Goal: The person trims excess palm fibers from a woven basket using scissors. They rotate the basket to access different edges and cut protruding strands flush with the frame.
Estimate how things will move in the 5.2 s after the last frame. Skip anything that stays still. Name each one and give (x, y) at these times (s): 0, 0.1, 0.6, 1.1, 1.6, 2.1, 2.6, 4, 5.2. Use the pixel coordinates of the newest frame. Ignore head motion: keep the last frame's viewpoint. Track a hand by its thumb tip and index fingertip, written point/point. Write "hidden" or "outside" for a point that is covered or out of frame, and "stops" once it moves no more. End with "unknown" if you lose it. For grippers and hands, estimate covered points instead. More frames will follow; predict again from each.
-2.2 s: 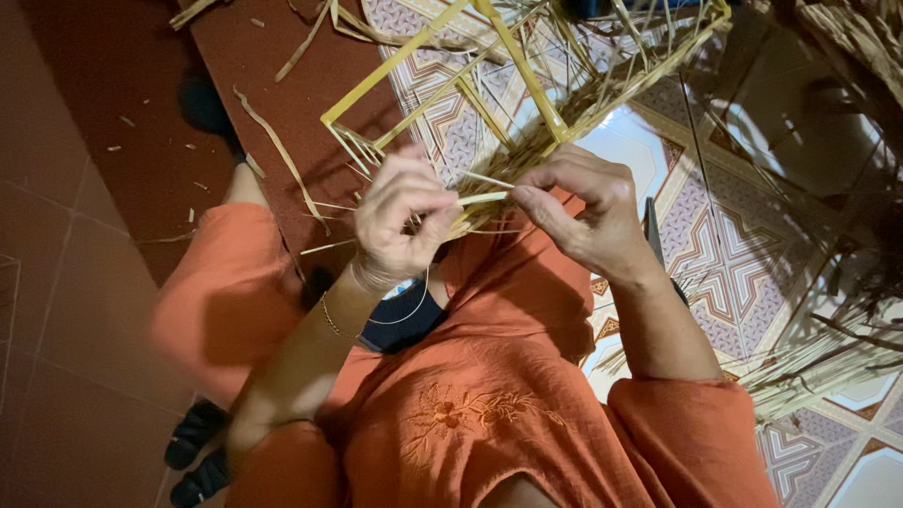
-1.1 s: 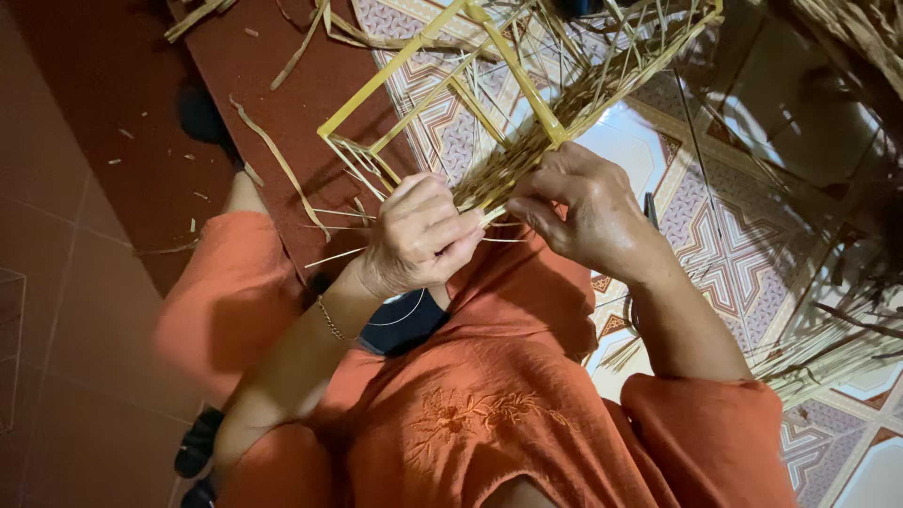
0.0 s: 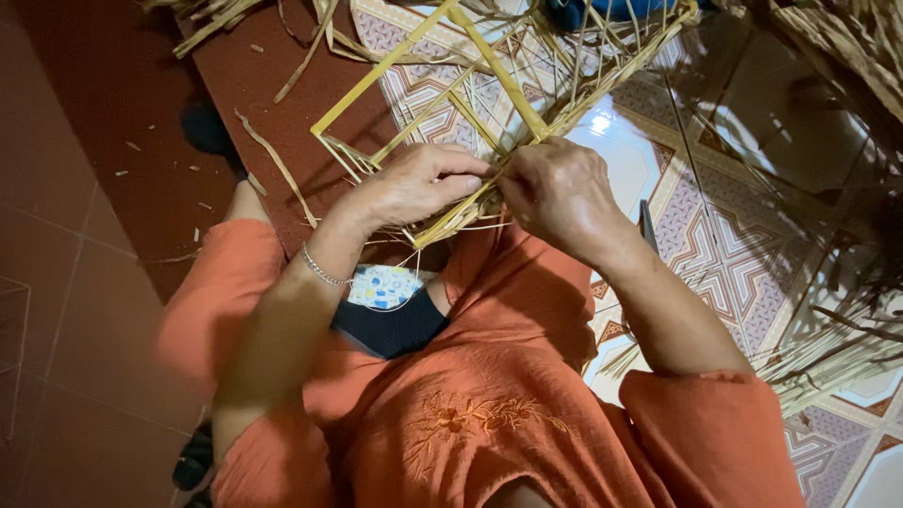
yellow-framed woven basket: (501, 96) (499, 91) (489, 87) (479, 75) (479, 68) (487, 56) (485, 63) (473, 50) (483, 51)
left hand: (474, 185)/(486, 174) (472, 183)/(484, 175) (466, 165)/(464, 165) (372, 113)/(387, 108) (300, 63)/(275, 37) (408, 172)/(400, 165) (412, 193)/(385, 174) (381, 168)/(377, 128) (378, 166)/(376, 146)
right hand: (507, 177)/(524, 181) (508, 171)/(525, 178) (551, 111)/(558, 110) (504, 140)/(500, 78) (510, 113)/(511, 90) (546, 45)/(562, 24) (474, 136)/(475, 110) (455, 96)/(465, 91) (434, 161)/(427, 153)

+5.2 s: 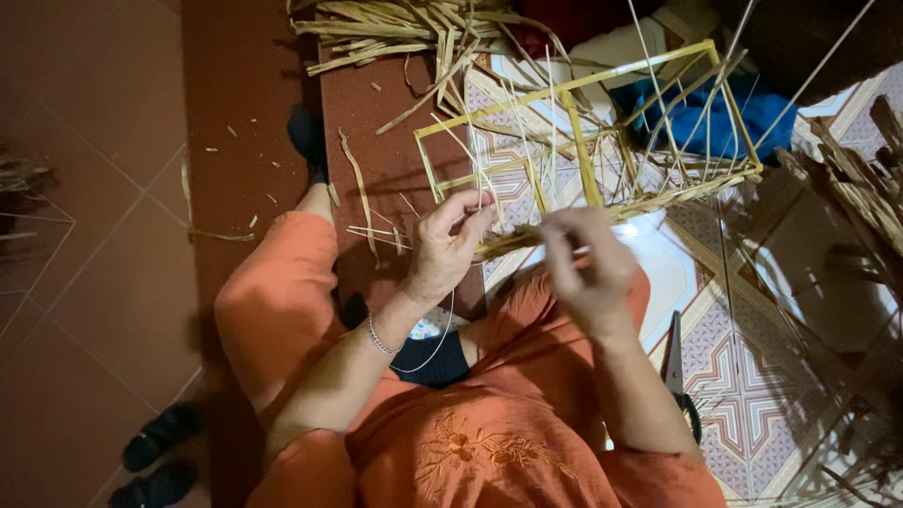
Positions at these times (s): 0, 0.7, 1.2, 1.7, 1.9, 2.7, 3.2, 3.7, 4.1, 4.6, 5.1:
short tan palm strip: (361, 190) (361, 190) (361, 190) (347, 191) (322, 179) (524, 309) (527, 326) (511, 314) stops
long tan palm strip: (430, 93) (430, 93) (430, 93) (430, 93) (430, 93) (430, 93) (430, 93) (441, 90) (447, 91) (411, 123) (443, 110)
left hand: (487, 213)/(490, 197) (483, 199)/(473, 157) (343, 205)/(340, 205) (364, 219)/(363, 225) (342, 209)/(337, 216) (484, 336)/(475, 335) (451, 322)/(453, 321) (405, 140)/(408, 130) (412, 142)/(416, 135) (391, 206)/(396, 198) (425, 96)/(419, 79)
right hand: (548, 220)/(549, 212) (497, 211)/(499, 214) (517, 232)/(509, 219) (514, 272)/(506, 260) (503, 279)/(496, 266) (586, 279)/(578, 276) (599, 246)/(593, 246) (539, 287)/(550, 269) (532, 280)/(542, 259) (521, 290)/(524, 283) (524, 286)/(527, 280)

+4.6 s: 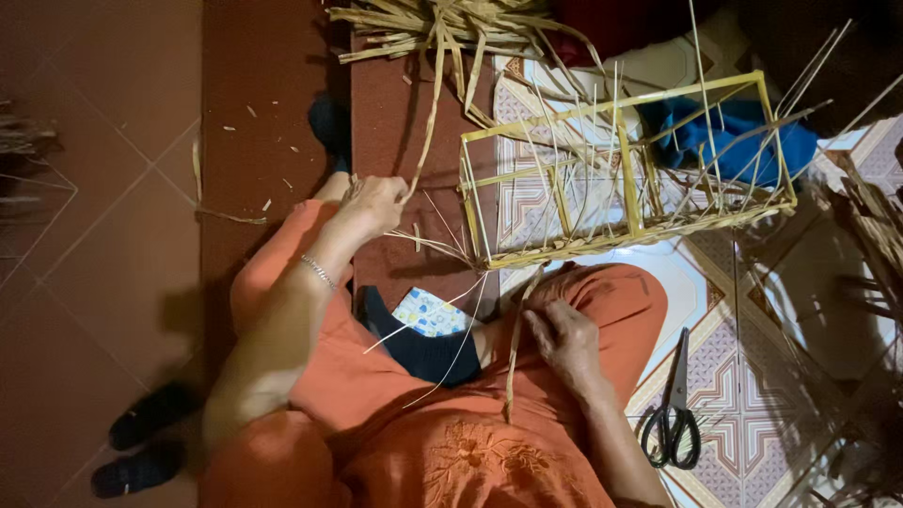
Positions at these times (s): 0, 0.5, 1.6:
long tan palm strip: (430, 120) (467, 110) (467, 110)
left hand: (398, 205)/(404, 197) (446, 89)/(442, 69) (390, 256)/(393, 224)
right hand: (529, 314)/(533, 306) (533, 311)/(537, 305) (509, 355)/(496, 343)

